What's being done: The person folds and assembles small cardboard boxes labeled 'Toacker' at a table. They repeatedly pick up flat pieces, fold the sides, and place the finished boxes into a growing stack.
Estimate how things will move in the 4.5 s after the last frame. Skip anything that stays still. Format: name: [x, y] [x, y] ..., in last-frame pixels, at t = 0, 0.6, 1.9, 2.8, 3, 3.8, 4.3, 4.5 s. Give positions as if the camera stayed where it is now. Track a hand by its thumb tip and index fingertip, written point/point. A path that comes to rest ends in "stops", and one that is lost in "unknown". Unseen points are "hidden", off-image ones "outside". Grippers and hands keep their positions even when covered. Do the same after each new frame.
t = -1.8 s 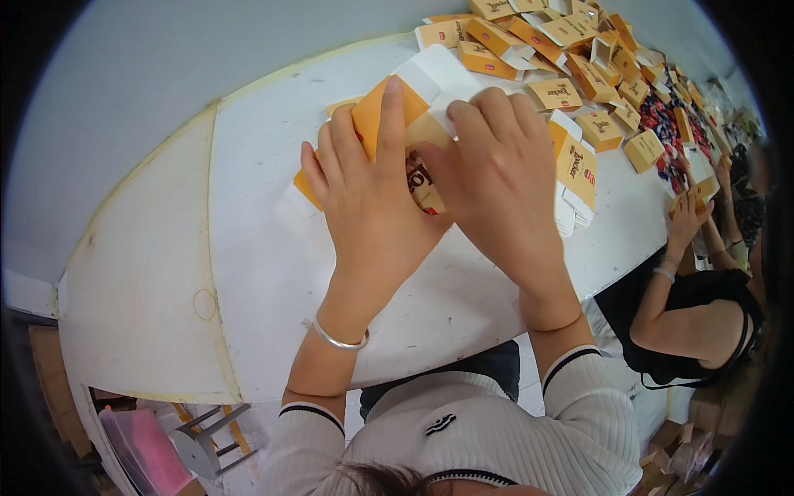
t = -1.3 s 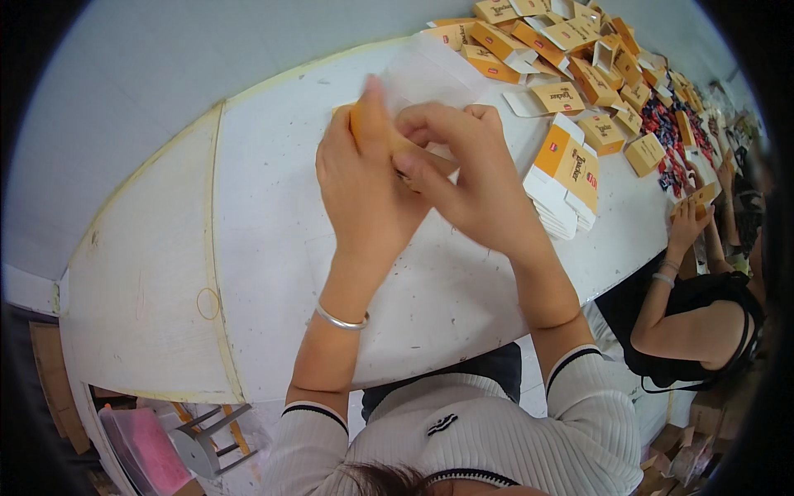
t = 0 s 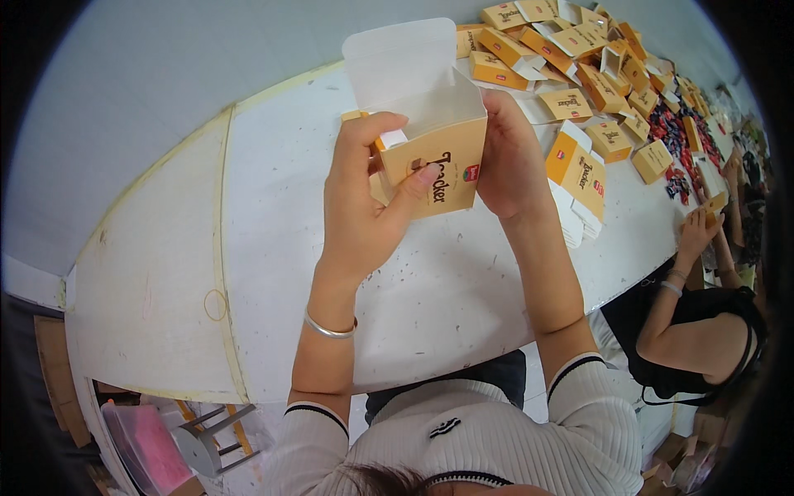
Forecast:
yellow Loacker carton: [432, 151] [426, 171] [414, 215] hidden hidden hidden hidden hidden
stack of flat yellow cartons: [576, 182] [576, 182] [576, 182] [576, 182] [572, 185] [483, 239] [465, 271] [465, 271]
yellow Loacker carton: [577, 174] [577, 174] [577, 174] [577, 174] [599, 180] [498, 222] [469, 246] [476, 254]
left hand: [430, 169]/[400, 122] [441, 175]/[391, 134] [407, 158]/[369, 109] [335, 124]/[342, 109] [462, 157]/[452, 134] [473, 247]/[454, 223] [451, 272]/[413, 238] [456, 280]/[412, 230]
right hand: [481, 81]/[428, 90] [461, 124]/[432, 98] [440, 151]/[404, 135] [613, 110]/[595, 106] [591, 175]/[603, 168] [503, 261]/[528, 225] [446, 214]/[472, 190] [453, 201]/[480, 201]

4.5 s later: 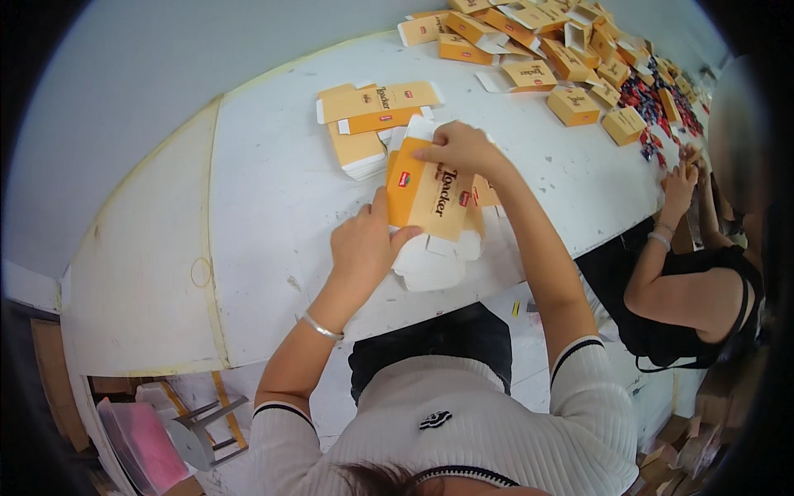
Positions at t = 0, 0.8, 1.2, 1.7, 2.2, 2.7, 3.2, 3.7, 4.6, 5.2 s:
yellow Loacker carton: [432, 192] [417, 91] [374, 81] [362, 95] [392, 90] [381, 112] [392, 118] [398, 127] [392, 142] hidden
left hand: [420, 227]/[375, 182] [453, 124]/[407, 60] [411, 85]/[382, 61] [327, 75]/[323, 45] [391, 86]/[384, 55] [389, 98]/[380, 65] [403, 106]/[374, 47] [394, 87]/[378, 52] [341, 59]/[330, 44] [249, 60]/[258, 42]
right hand: [414, 156]/[441, 157] [401, 81]/[432, 83] [402, 48]/outside [393, 51]/[360, 52] [425, 66]/[399, 54] [430, 47]/[382, 53] [407, 62]/[388, 55] [403, 63]/[385, 56] [391, 109]/[387, 102] [378, 129]/[373, 95]

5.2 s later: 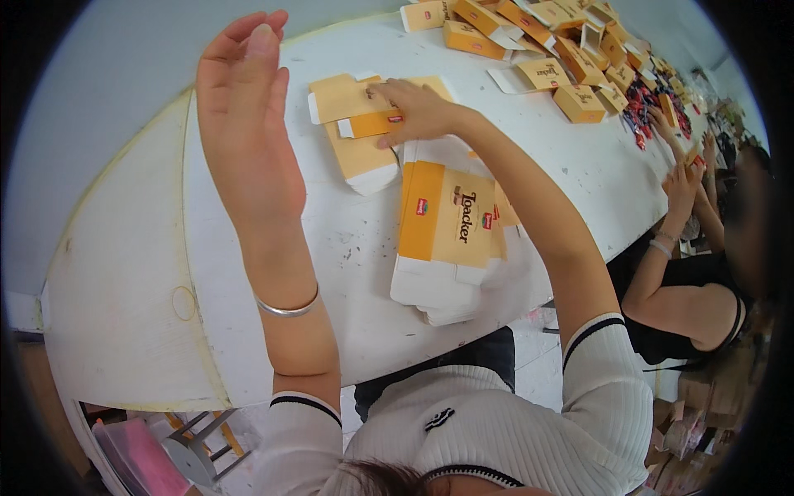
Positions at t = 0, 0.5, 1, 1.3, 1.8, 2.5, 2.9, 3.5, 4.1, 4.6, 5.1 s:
yellow Loacker carton: [375, 104] [417, 65] [451, 88] [467, 94] [437, 88] [484, 99] [466, 123] [481, 136] [475, 136] [438, 170] hidden
left hand: [241, 42]/[253, 16] [404, 80]/[367, 36] [425, 113]/[400, 45] [453, 120]/[416, 33] [367, 50]/[388, 30] [473, 108]/[458, 52] [463, 111]/[424, 53] [479, 135]/[438, 48] [462, 91]/[416, 37] [351, 40]/[319, 13] [292, 42]/[262, 5]
right hand: [383, 129]/[377, 88] [447, 43]/[441, 27] [443, 63]/[475, 57] [431, 81]/[467, 86] [453, 55]/[451, 3] [493, 72]/[475, 43] [499, 63]/[464, 53] [472, 85]/[445, 62] [486, 68]/[469, 47] [424, 139]/[413, 102] [434, 186]/[453, 168]

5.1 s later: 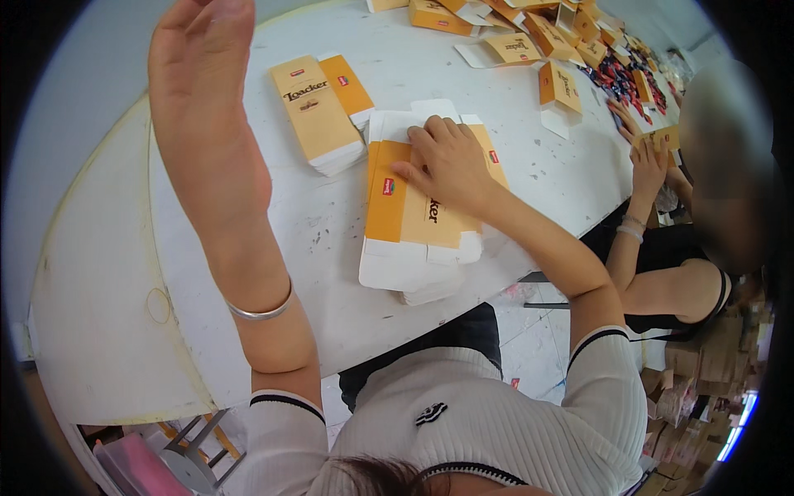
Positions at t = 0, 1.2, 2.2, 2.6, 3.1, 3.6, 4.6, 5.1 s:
yellow Loacker carton: [419, 196] [417, 54] [408, 59] [480, 80] [467, 91] [468, 97] [482, 94] [465, 130]
left hand: [239, 9]/outside [458, 120]/[402, 34] [348, 70]/[343, 26] [454, 99]/[448, 44] [433, 94]/[398, 16] [448, 92]/outside [412, 55]/[380, 16] [277, 8]/outside
right hand: [402, 162]/[422, 142] [361, 7]/[384, 14] [418, 58]/[378, 31] [477, 48]/[472, 37] [455, 47]/[429, 22] [465, 43]/[429, 25] [452, 27]/[438, 16] [454, 54]/[433, 55]

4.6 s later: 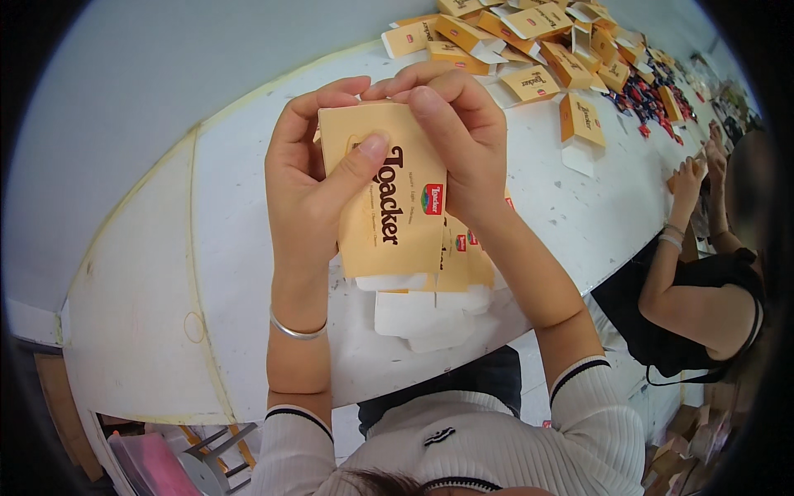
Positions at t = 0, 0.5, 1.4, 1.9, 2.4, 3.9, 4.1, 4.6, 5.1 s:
yellow Loacker carton: [387, 192] [435, 196] hidden hidden hidden hidden hidden hidden hidden
yellow Loacker carton: [453, 263] [453, 263] [424, 241] [363, 149] [379, 131] [347, 144] [368, 142] [325, 179] [328, 197]
left hand: [378, 133]/[351, 96] [265, 97]/[279, 78] [305, 97]/[306, 74] [396, 150]/[360, 75] [417, 160]/[340, 75] [342, 150]/[336, 141] [384, 153]/[363, 105] [392, 156]/[340, 73] [393, 149]/[336, 70]
right hand: [413, 97]/[402, 86] [447, 110]/[433, 109] [410, 198]/[439, 188] [413, 66]/[447, 74] [382, 77]/[418, 96] [414, 105]/[376, 101] [424, 104]/[398, 96] [385, 106]/[361, 81] [387, 106]/[359, 77]

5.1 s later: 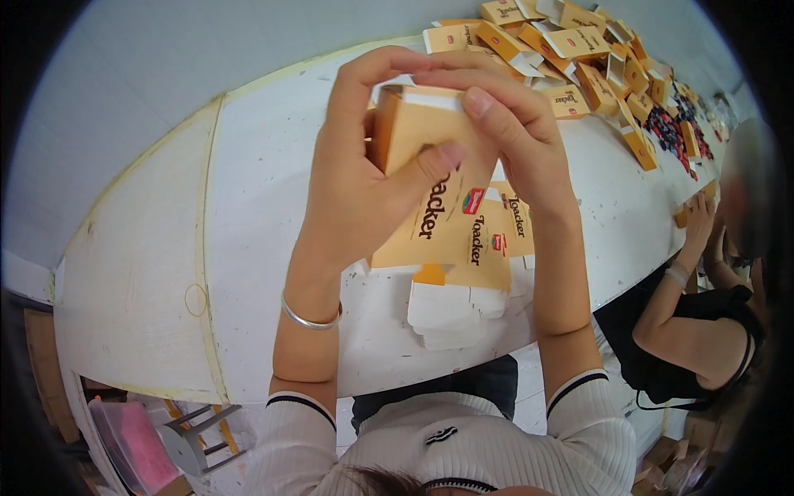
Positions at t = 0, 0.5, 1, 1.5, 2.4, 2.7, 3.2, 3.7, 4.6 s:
yellow Loacker carton: [466, 252] [466, 252] [466, 252] [471, 249] [485, 119] [441, 111] [445, 130] [407, 128] [522, 175]
left hand: [458, 144]/[413, 55] [410, 107]/[387, 86] [317, 63]/[319, 47] [431, 131]/[406, 95] [492, 169]/[434, 84] [475, 153]/[426, 81] [379, 105]/[391, 71] [364, 126]/[354, 88] [469, 162]/[432, 67]
right hand: [461, 100]/[434, 66] [430, 109]/[427, 92] [488, 164]/[489, 143] [448, 176]/[477, 188] [396, 65]/[442, 110] [492, 78]/[536, 19] [436, 123]/[433, 64] [456, 123]/[403, 82] [479, 116]/[453, 89]

